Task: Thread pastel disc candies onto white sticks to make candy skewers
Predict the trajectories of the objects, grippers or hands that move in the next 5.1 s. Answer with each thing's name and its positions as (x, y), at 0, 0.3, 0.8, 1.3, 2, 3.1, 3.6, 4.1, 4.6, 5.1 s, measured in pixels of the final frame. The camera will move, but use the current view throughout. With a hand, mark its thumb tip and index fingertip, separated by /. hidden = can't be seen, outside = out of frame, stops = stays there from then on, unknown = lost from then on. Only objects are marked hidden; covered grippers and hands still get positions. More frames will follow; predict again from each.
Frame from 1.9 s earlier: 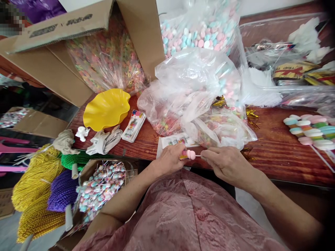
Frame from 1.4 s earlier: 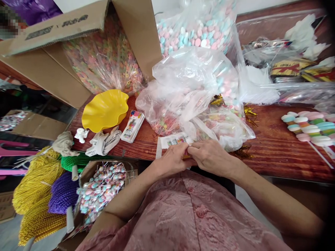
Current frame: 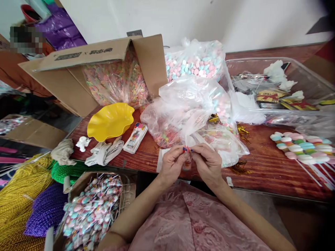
wrapped candy skewer: (187, 160) (193, 162) (181, 178) (191, 158) (208, 172) (194, 172) (186, 169) (183, 190) (185, 191) hidden
gold twist tie: hidden hidden hidden hidden hidden (196, 158) (186, 156) (199, 183) hidden hidden
left hand: (189, 154)/(190, 160) (192, 154)/(193, 163) (192, 162)/(192, 168) (188, 163)/(189, 167) (207, 173)/(206, 179) (201, 163)/(200, 165) (192, 159)/(189, 165) (199, 192)/(196, 189) (199, 205)/(202, 196) (203, 188)/(197, 193)
right hand: (194, 152)/(189, 153) (195, 152)/(188, 151) (198, 159)/(182, 158) (198, 157)/(198, 161) (227, 165)/(222, 167) (202, 162)/(195, 159) (194, 165)/(195, 166) (210, 195)/(203, 196) (205, 197)/(203, 200) (199, 164)/(196, 168)

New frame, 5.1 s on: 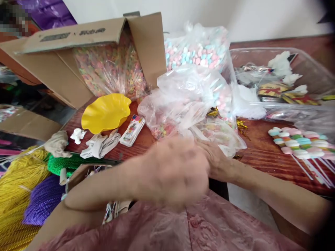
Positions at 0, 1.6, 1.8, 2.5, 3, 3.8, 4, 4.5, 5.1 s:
pastel candy skewer: hidden hidden hidden (297, 148) (282, 145) (209, 152) (208, 151) (204, 158) (206, 157)
left hand: (199, 181)/(194, 186) (141, 163)/(141, 158) (181, 157)/(182, 155) (180, 149)/(181, 151) (182, 148)/(182, 151) (177, 150)/(175, 153) (177, 150)/(174, 153) (178, 150)/(173, 152) (177, 152)/(176, 155)
right hand: (196, 157)/(193, 161) (211, 159)/(209, 162) (255, 141)/(250, 142) (318, 156)/(318, 160) (301, 162)/(300, 156) (230, 161)/(225, 157) (228, 160)/(224, 156) (225, 167)/(221, 163) (228, 167)/(224, 165)

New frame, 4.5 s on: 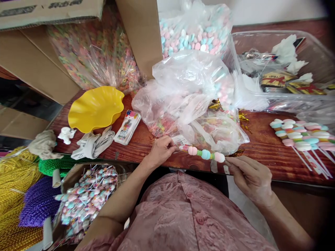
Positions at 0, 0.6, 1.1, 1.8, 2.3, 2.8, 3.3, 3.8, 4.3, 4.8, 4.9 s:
pastel candy skewer: (206, 155) (208, 154) (204, 161) (219, 163) (211, 161) (210, 159) (209, 157) (207, 160) (202, 159) stops
left hand: (177, 147)/(172, 149) (177, 149)/(175, 152) (177, 149)/(175, 153) (178, 150)/(177, 151) (175, 148)/(177, 150) (177, 149)/(177, 151) (178, 148)/(178, 150) (178, 150)/(178, 151) (178, 149)/(179, 152) stops
right hand: (228, 164)/(225, 160) (232, 164)/(227, 162) (227, 171)/(224, 170) (241, 168)/(238, 174) (217, 163)/(226, 173) unknown

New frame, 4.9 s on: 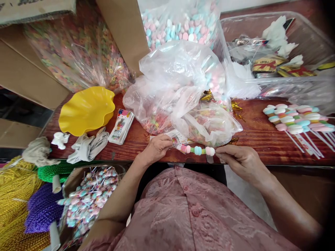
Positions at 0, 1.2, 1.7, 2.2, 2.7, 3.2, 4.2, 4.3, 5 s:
pastel candy skewer: (198, 150) (182, 150) (183, 151) (183, 153) (181, 151) (177, 148) (178, 157) (179, 156) (181, 151)
clear printed candy wrapper: (176, 146) (175, 148) (174, 147) (178, 154) (179, 151) (175, 148) (178, 157) (179, 156) (181, 151)
left hand: (171, 145)/(174, 149) (176, 149)/(177, 148) (173, 146)/(174, 147) (182, 155)/(178, 155) (188, 163)/(188, 146) (177, 151)/(174, 151) (188, 147)/(187, 150) (189, 145)/(186, 148) (182, 138)/(184, 145)
right hand: (219, 154)/(214, 155) (204, 159)/(198, 158) (208, 161)/(203, 164) (203, 156)/(201, 158) (193, 152)/(193, 156) (211, 148)/(206, 152) (202, 139)/(198, 147) (199, 137)/(196, 146) (185, 140)/(182, 139)

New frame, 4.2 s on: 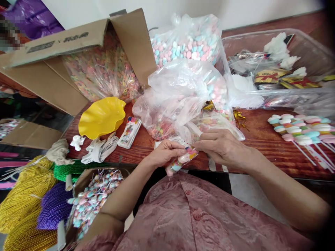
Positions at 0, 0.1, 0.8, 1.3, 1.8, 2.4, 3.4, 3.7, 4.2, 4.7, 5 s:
pastel candy skewer: (180, 162) (180, 160) (182, 156) (179, 164) (195, 161) hidden (193, 152) (191, 151) (185, 156) (184, 155) (178, 171)
clear printed candy wrapper: (180, 162) (180, 160) (182, 156) (179, 164) hidden hidden (193, 152) (191, 151) (185, 156) (184, 155) (177, 171)
gold twist tie: hidden hidden hidden hidden hidden hidden hidden hidden (187, 148) (188, 149) (191, 161)
left hand: (188, 152)/(188, 156) (190, 150)/(188, 154) (183, 144)/(185, 150) (187, 150)/(185, 157) (194, 162)/(191, 168) (200, 167)/(198, 173) (192, 154)/(196, 156) (192, 154)/(195, 157) (191, 154)/(194, 159) (188, 152)/(190, 159) (191, 163)/(187, 168)
right hand: (202, 145)/(198, 153) (199, 144)/(196, 152) (186, 145)/(184, 145) (193, 150)/(186, 143) (197, 161)/(199, 165) (210, 165)/(210, 169) (257, 149)/(253, 147) (258, 145)/(258, 150) (193, 154)/(184, 152) (191, 155)/(194, 155) (190, 163)/(193, 167)

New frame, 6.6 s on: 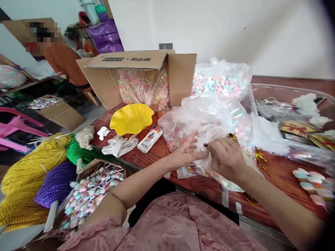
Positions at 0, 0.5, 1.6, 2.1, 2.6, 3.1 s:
pastel candy skewer: (202, 145) (166, 158) hidden hidden hidden hidden
clear printed candy wrapper: (202, 145) (167, 154) hidden hidden hidden hidden
pastel candy skewer: hidden hidden hidden hidden outside (333, 171)
left hand: (210, 157)/(206, 135) (166, 168)/(167, 146) (186, 165)/(190, 166) (189, 164)/(192, 164) (190, 165)/(192, 166) (190, 164)/(191, 167)
right hand: (210, 151)/(208, 155) (165, 175)/(170, 183) (270, 206)/(262, 203) outside outside outside

